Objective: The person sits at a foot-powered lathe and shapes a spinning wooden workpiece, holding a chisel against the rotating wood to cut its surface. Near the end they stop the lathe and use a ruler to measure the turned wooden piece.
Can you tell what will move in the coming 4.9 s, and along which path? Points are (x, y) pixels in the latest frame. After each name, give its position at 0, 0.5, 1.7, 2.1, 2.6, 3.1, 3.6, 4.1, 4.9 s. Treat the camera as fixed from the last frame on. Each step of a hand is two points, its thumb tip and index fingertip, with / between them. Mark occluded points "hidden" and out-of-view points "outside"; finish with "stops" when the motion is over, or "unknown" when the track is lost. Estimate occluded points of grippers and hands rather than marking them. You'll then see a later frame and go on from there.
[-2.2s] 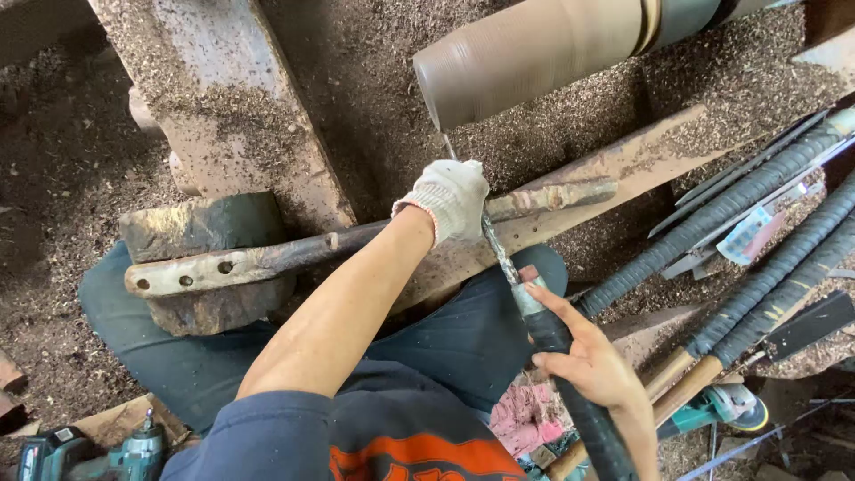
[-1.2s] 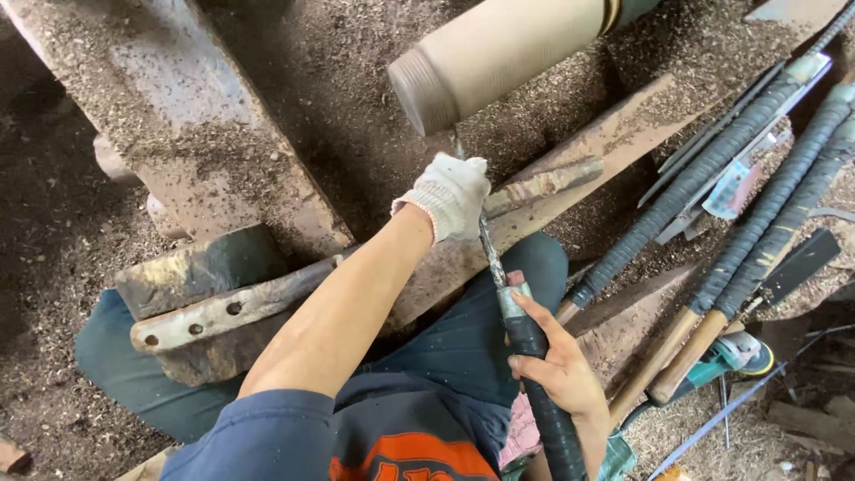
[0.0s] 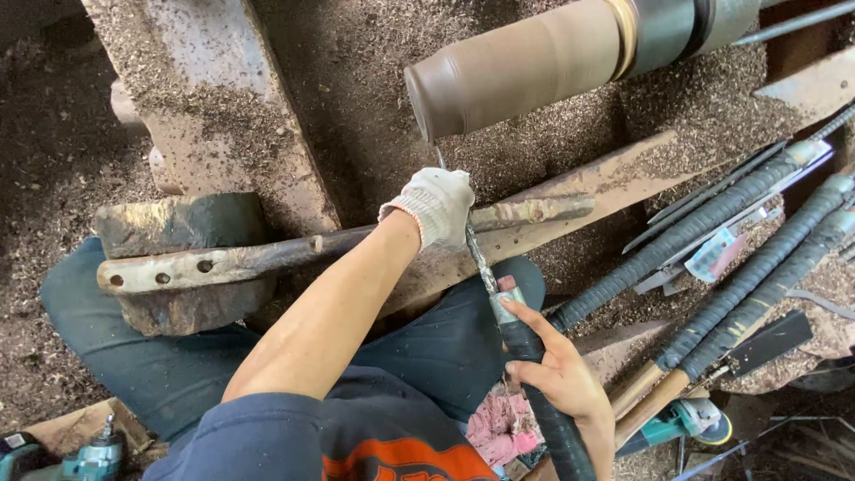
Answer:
long turning chisel with black wrapped handle: (508, 309) (497, 315) (497, 321) (509, 316) (514, 311) (490, 324) (491, 324) (504, 322) (519, 311)
left hand: (451, 233)/(450, 212) (447, 236)/(449, 213) (455, 241)/(457, 219) (457, 239)/(456, 217) (457, 243)/(452, 213) (455, 242)/(462, 219) (455, 247)/(460, 221) (461, 252)/(460, 223) (465, 251)/(458, 216)
right hand: (513, 375)/(505, 304) (495, 381)/(495, 310) (489, 389)/(494, 320) (507, 383)/(504, 316) (517, 375)/(511, 310) (472, 390)/(485, 321) (478, 390)/(489, 324) (497, 387)/(500, 321) (522, 377)/(516, 311)

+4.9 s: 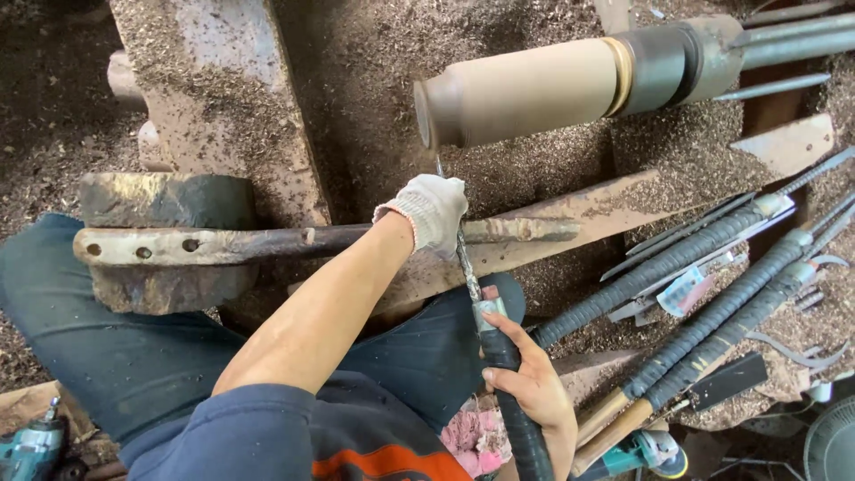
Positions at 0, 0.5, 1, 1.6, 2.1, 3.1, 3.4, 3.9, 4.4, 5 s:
long turning chisel with black wrapped handle: (490, 315) (483, 322) (459, 331) (463, 330) (467, 328) (482, 323) (485, 320) (493, 313) (497, 310) (467, 323)
left hand: (443, 252)/(441, 218) (444, 248)/(446, 224) (441, 257)/(453, 229) (444, 251)/(454, 222) (443, 253)/(453, 223) (445, 253)/(449, 220) (444, 251)/(447, 220) (447, 252)/(449, 217) (449, 249)/(447, 212) (443, 254)/(455, 219)
right hand: (487, 380)/(487, 316) (473, 388)/(477, 320) (430, 395)/(453, 332) (436, 391)/(454, 335) (442, 388)/(456, 335) (466, 388)/(469, 335) (474, 386)/(475, 331) (488, 381)/(484, 327) (495, 376)/(489, 322) (440, 387)/(454, 334)

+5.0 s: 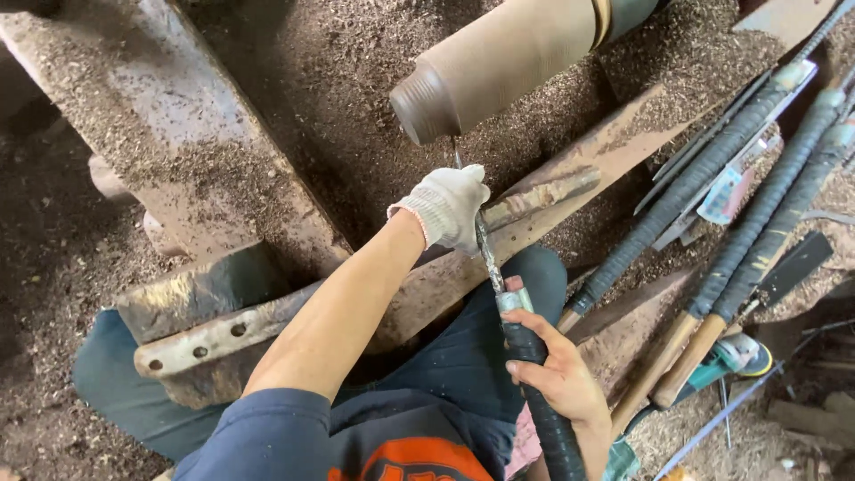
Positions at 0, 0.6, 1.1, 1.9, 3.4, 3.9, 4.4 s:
long turning chisel with black wrapped handle: (514, 306) (515, 308) (515, 305) (525, 297) (544, 275) (520, 288) (521, 289)
left hand: (469, 248)/(468, 210) (470, 250)/(469, 213) (472, 253)/(466, 212) (469, 239)/(467, 205) (463, 218)/(460, 177) (465, 206)/(464, 183) (465, 209)/(465, 196)
right hand: (510, 373)/(505, 319) (509, 372)/(507, 321) (509, 370)/(506, 319) (528, 362)/(516, 315) (560, 333)/(537, 285) (517, 355)/(510, 295) (520, 352)/(515, 307)

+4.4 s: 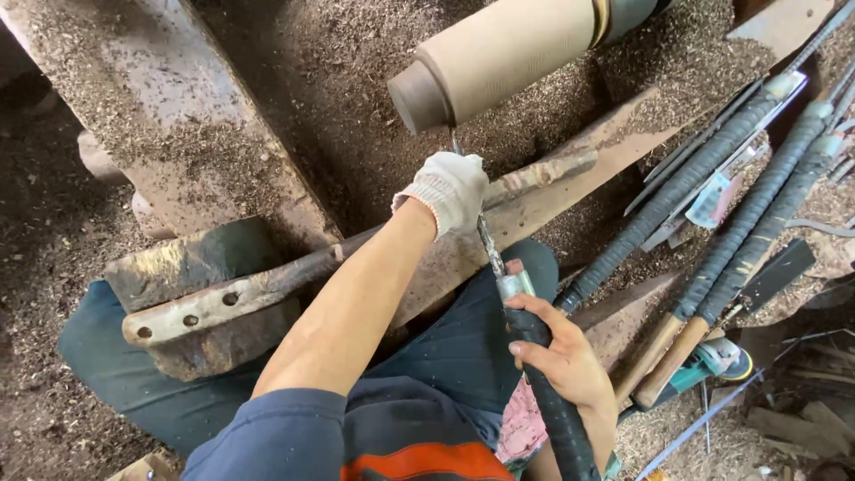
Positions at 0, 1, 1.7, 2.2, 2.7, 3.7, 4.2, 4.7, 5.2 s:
long turning chisel with black wrapped handle: (516, 290) (532, 278) (539, 261) (528, 275) (518, 292) (532, 283) (536, 270) (539, 260) (529, 282)
right hand: (513, 352)/(509, 308) (544, 338)/(531, 296) (559, 319)/(540, 278) (540, 336)/(528, 294) (518, 355)/(514, 309) (539, 345)/(529, 304) (552, 330)/(537, 291) (560, 317)/(542, 279) (535, 351)/(528, 303)

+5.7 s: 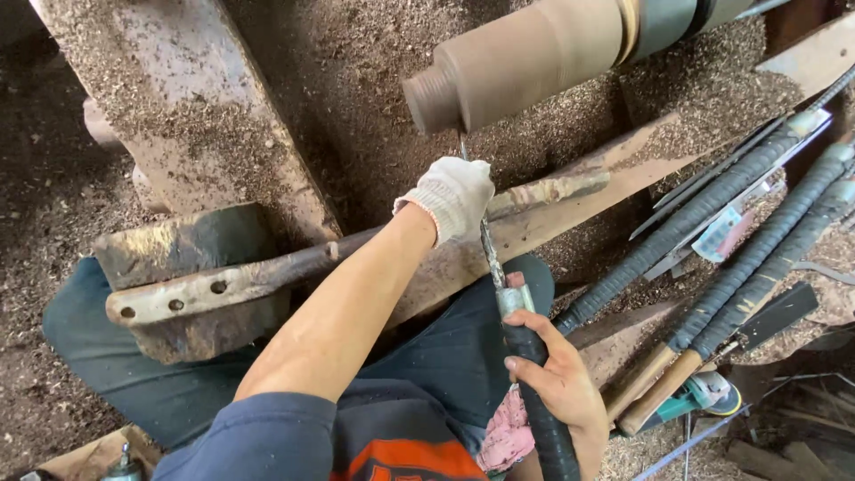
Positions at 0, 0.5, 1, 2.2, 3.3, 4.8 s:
long turning chisel with black wrapped handle: (514, 303) (523, 295) (533, 285) (517, 306) (531, 288) (514, 309)
right hand: (507, 369)/(507, 322) (524, 360)/(518, 315) (543, 349)/(534, 306) (513, 372)/(513, 325) (539, 352)/(529, 310) (506, 372)/(507, 326)

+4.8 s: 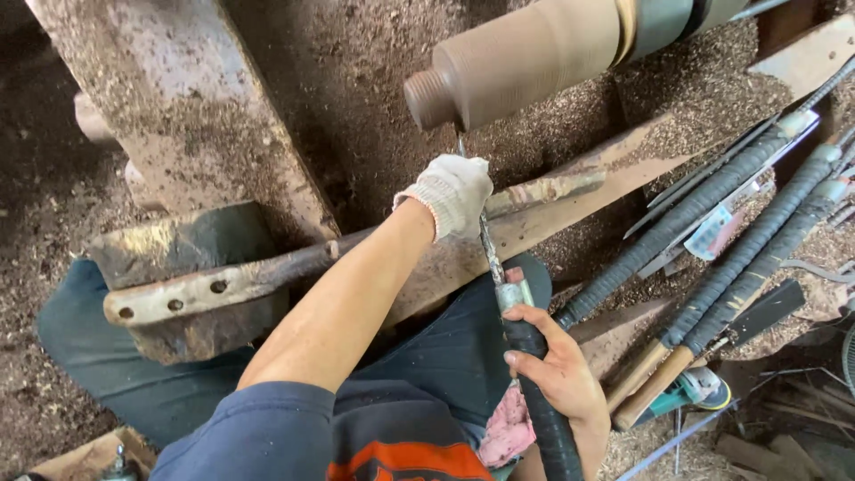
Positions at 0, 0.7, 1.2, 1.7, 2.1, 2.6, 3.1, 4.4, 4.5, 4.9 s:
long turning chisel with black wrapped handle: (514, 298) (521, 290) (536, 279) (544, 269) (536, 276) (523, 300) (534, 290) (545, 280) (544, 283) (531, 296)
right hand: (507, 360)/(508, 315) (520, 355)/(516, 313) (543, 342)/(535, 301) (558, 329)/(544, 290) (545, 336)/(535, 296) (521, 360)/(518, 318) (534, 353)/(531, 311) (558, 341)/(545, 302) (553, 344)/(542, 305) (534, 359)/(530, 316)

